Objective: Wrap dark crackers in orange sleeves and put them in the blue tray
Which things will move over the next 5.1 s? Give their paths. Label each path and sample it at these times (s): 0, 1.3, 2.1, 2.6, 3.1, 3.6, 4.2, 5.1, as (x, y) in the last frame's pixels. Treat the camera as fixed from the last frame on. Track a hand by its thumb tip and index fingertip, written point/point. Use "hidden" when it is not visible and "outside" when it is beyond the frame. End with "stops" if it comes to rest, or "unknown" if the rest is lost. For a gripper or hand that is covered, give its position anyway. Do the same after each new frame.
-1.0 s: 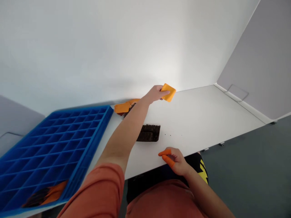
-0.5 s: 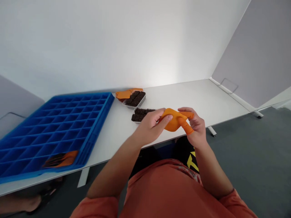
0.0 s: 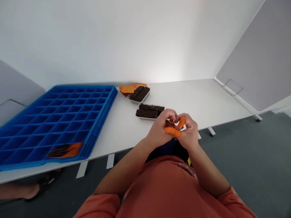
orange paper sleeve: (172, 126) (151, 135) (138, 133) (140, 132) (139, 132) (142, 134) (144, 138) (144, 135)
dark cracker: hidden hidden hidden hidden hidden (165, 118) (143, 136) (147, 134)
left hand: (177, 130)/(174, 123) (158, 135)/(151, 134) (146, 134)/(139, 130) (146, 134)/(140, 130) (146, 133)/(141, 132) (148, 137)/(144, 133) (151, 142)/(148, 135) (150, 139)/(149, 132)
right hand: (165, 128)/(176, 128) (165, 126)/(166, 111) (164, 121)/(162, 115) (159, 118)/(156, 115) (168, 119)/(163, 116) (167, 118)/(167, 117) (148, 138)/(146, 135) (153, 132)/(149, 134)

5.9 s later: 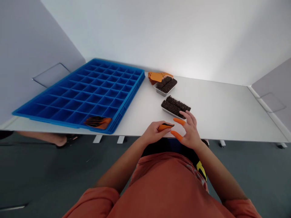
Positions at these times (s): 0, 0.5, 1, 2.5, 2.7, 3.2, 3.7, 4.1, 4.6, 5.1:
orange paper sleeve: (164, 127) (169, 131) hidden (95, 128) (94, 128) hidden hidden hidden hidden hidden
orange paper sleeve: hidden hidden hidden hidden hidden hidden (159, 78) (154, 71) (172, 69) (192, 96)
right hand: (173, 130)/(173, 122) (174, 132)/(172, 132) (173, 135)/(175, 125) (173, 133)/(175, 125) (174, 133)/(175, 125) (174, 133)/(175, 125) (172, 135)/(174, 126) (172, 135)/(174, 127) (176, 131)/(176, 126) (195, 104)/(196, 100)

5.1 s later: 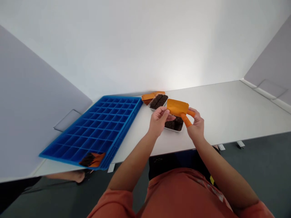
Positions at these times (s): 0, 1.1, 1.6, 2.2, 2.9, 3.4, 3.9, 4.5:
orange paper sleeve: (177, 108) (168, 120) (167, 118) (172, 122) (171, 126) (169, 123) (169, 123) (174, 124)
left hand: (170, 110)/(168, 111) (175, 124)/(175, 116) (173, 119)/(171, 112) (175, 124)/(170, 119) (176, 124)/(172, 122) (178, 123)/(169, 122) (175, 121)/(169, 122) (176, 124)/(177, 117)
right hand: (182, 115)/(183, 111) (168, 123)/(170, 126) (167, 123)/(168, 119) (164, 123)/(176, 129) (164, 125)/(176, 129) (167, 127)/(172, 126) (173, 126)/(172, 125) (178, 125)/(179, 125)

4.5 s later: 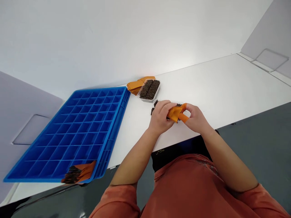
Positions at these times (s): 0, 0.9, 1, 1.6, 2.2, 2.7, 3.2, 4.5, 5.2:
orange paper sleeve: (174, 113) (176, 118) (173, 118) (175, 119) (179, 118) (176, 115) (172, 112) (186, 113) (200, 119)
dark cracker: hidden hidden (175, 122) (180, 119) (180, 121) (181, 116) (177, 113) (188, 107) (208, 108)
left hand: (176, 113)/(177, 105) (181, 117)/(177, 115) (180, 117)/(174, 116) (183, 123)/(180, 113) (182, 119)/(182, 114) (184, 121)/(178, 112) (180, 117)/(174, 109) (180, 115)/(176, 111) (190, 124)/(203, 121)
right hand: (179, 114)/(180, 114) (176, 118)/(180, 118) (176, 118)/(176, 115) (183, 116)/(182, 116) (185, 116)/(187, 118) (191, 110)/(189, 106) (185, 120)/(180, 113) (192, 107)/(193, 106) (211, 111)/(213, 110)

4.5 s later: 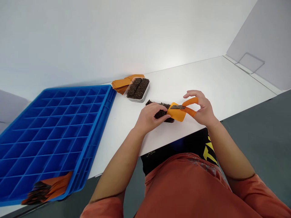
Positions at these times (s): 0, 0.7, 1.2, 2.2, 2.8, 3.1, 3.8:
orange paper sleeve: (176, 113) (190, 119) (190, 118) (188, 124) (187, 125) (188, 125) (182, 124)
dark cracker: (178, 107) (198, 107) (196, 108) (194, 127) (193, 125) (193, 125) (186, 122)
left hand: (170, 115)/(167, 111) (181, 124)/(193, 120) (184, 124)/(189, 124) (182, 122)/(179, 125) (182, 123)/(180, 126) (182, 122)/(181, 125) (179, 121)/(179, 123)
right hand: (182, 107)/(183, 106) (200, 110)/(202, 109) (199, 111)/(201, 110) (198, 130)/(200, 128) (197, 127)/(199, 126) (194, 126)/(194, 124) (190, 125)/(190, 124)

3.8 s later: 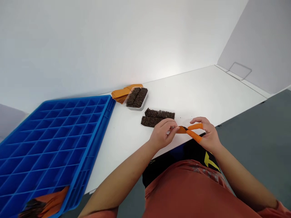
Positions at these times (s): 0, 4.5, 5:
orange paper sleeve: (181, 130) (41, 214) (35, 191)
left hand: (178, 127)/(177, 129) (53, 200)/(60, 192) (15, 199)/(25, 199)

